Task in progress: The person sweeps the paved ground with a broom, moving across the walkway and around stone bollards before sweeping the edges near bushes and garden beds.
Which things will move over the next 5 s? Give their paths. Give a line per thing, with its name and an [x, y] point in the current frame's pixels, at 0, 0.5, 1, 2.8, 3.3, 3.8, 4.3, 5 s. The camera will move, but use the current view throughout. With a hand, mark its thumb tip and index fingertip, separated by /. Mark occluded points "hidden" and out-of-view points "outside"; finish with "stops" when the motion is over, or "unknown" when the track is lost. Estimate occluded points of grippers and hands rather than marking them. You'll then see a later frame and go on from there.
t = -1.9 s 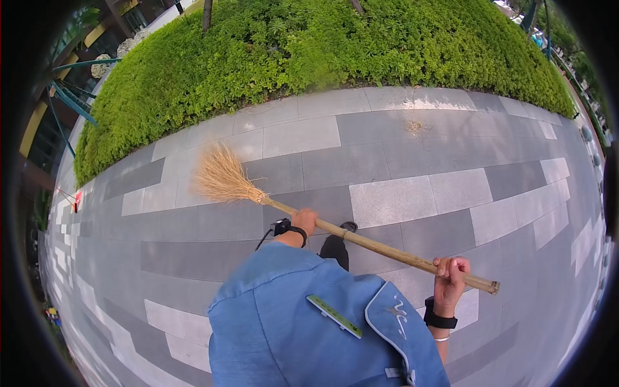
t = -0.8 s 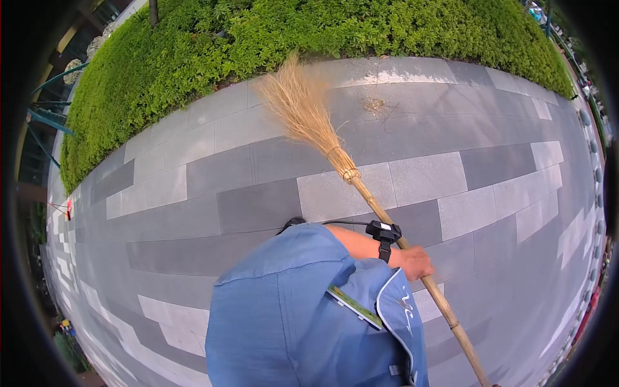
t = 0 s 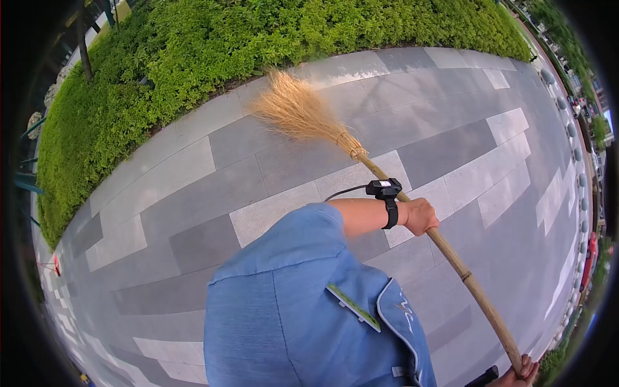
straw broom with bamboo handle: [371, 166] [385, 200] [507, 215] [520, 102] [529, 130] [535, 153] [549, 125] [560, 121]
left hand: [424, 230]/[426, 228] [469, 263]/[474, 258] [484, 219]/[486, 217] [512, 120]/[513, 121] unknown
right hand: [539, 365]/[527, 378] [566, 324]/[563, 330] [583, 206]/[583, 208] [573, 140]/[573, 141] unknown

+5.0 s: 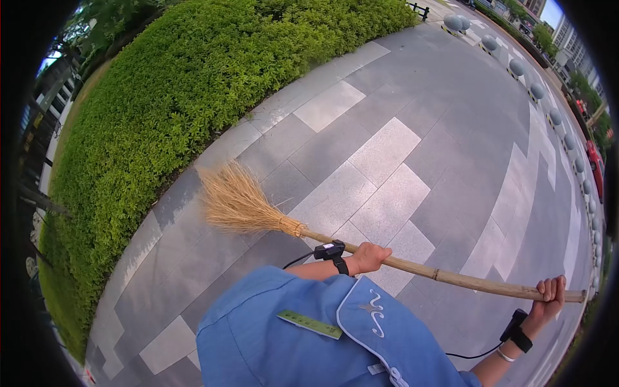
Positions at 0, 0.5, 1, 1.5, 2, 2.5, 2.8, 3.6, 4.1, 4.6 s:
straw broom with bamboo handle: [319, 237] [395, 96] [381, 111] [434, 55] [417, 129] [402, 128] [448, 120] [481, 76] [462, 41] [474, 44]
left hand: [383, 257]/[386, 254] [422, 131]/[427, 127] [442, 137]/[443, 131] [453, 88]/[456, 85] [482, 126]/[482, 124] [413, 135]/[412, 134] [461, 118]/[460, 116] [511, 83]/[511, 81] [472, 58]/[472, 56] unknown
right hand: [562, 279]/[560, 284] [591, 198]/[587, 203] unknown

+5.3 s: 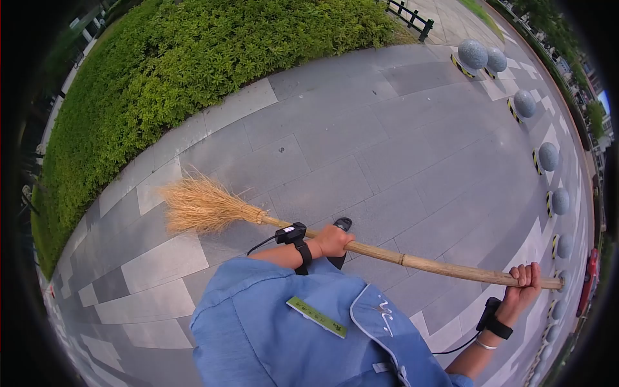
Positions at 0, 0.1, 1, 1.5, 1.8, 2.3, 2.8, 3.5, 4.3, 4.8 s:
straw broom with bamboo handle: [277, 223] [301, 196] [420, 149] [458, 138] [484, 99] [500, 93] [512, 134] [529, 85] [544, 90] [526, 86]
left hand: [346, 245]/[349, 242] [363, 230]/[366, 228] [471, 187]/[474, 185] [466, 164]/[467, 161] [509, 129]/[510, 128] [536, 118]/[537, 117] [511, 144]/[511, 142] [545, 100]/[546, 99] [543, 102]/[544, 101] unknown
right hand: [537, 265]/[535, 270] [545, 262]/[542, 269] [578, 214]/[579, 217] [559, 139]/[559, 138] [588, 156]/[588, 159] [598, 173]/[598, 172] [554, 117]/[556, 121] [592, 110]/[592, 110] [595, 116]/[595, 117] unknown

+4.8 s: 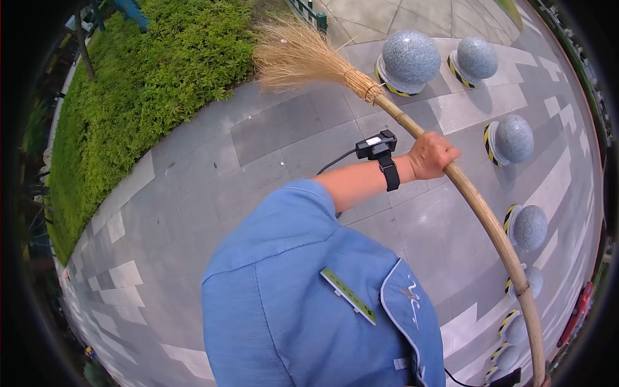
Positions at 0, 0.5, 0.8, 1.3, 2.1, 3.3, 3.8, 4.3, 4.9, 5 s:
straw broom with bamboo handle: [391, 219] [348, 193] [295, 165] [306, 296] [281, 308] outside outside outside outside outside

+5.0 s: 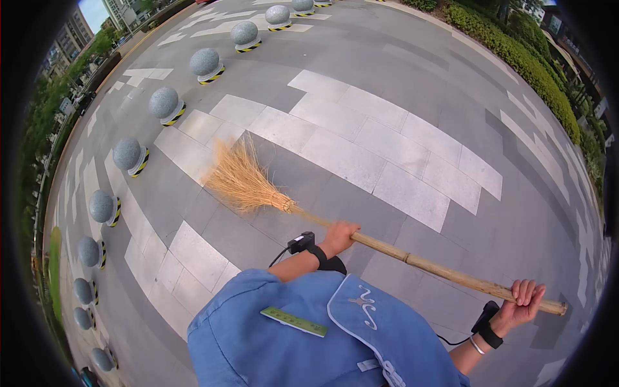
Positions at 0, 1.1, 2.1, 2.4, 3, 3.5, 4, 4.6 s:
straw broom with bamboo handle: [311, 218] [298, 125] [240, 133] [308, 59] [349, 28] [390, 11] [400, 6] [442, 14]
left hand: [357, 236]/[360, 229] [332, 98]/[329, 96] [272, 131]/[273, 129] [333, 74]/[336, 74] [372, 41]/[374, 40] [404, 27]/[405, 27] [409, 22]/[410, 22] [448, 26]/[449, 27]
right hand: [544, 289]/[534, 298] [383, 14]/[389, 19] [326, 17]/[332, 21] [420, 21]/[421, 25] [438, 8]/[438, 12] [439, 2]/[436, 4] [455, 10]/[453, 10] [468, 6]/[465, 7]

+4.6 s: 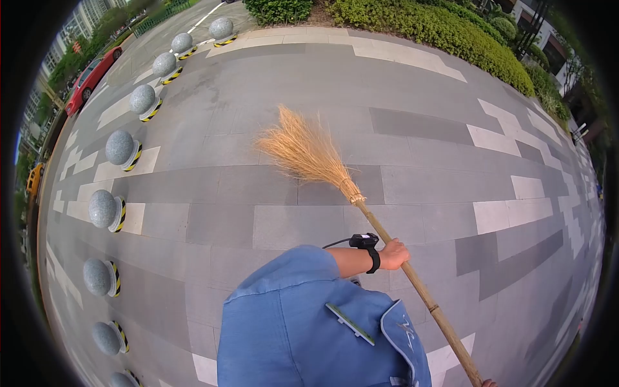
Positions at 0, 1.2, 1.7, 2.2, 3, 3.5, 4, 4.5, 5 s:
straw broom with bamboo handle: [373, 221] [470, 101] [510, 91] [512, 105] [560, 140] [552, 138] [566, 155] [571, 165] [582, 182]
left hand: [398, 258]/[399, 260] [494, 124]/[496, 124] [515, 114]/[516, 114] [524, 129]/[524, 130] [559, 156]/[560, 156] [552, 154]/[552, 154] [566, 167]/[567, 168] [570, 179]/[570, 180] [580, 192]/[580, 193]
right hand: outside [591, 145]/[591, 147] [570, 135]/[566, 136] [580, 146]/[578, 146] [586, 179]/[584, 179] [583, 169]/[583, 169] [588, 186]/[587, 186] [592, 191]/[592, 192] [597, 203]/[597, 204]

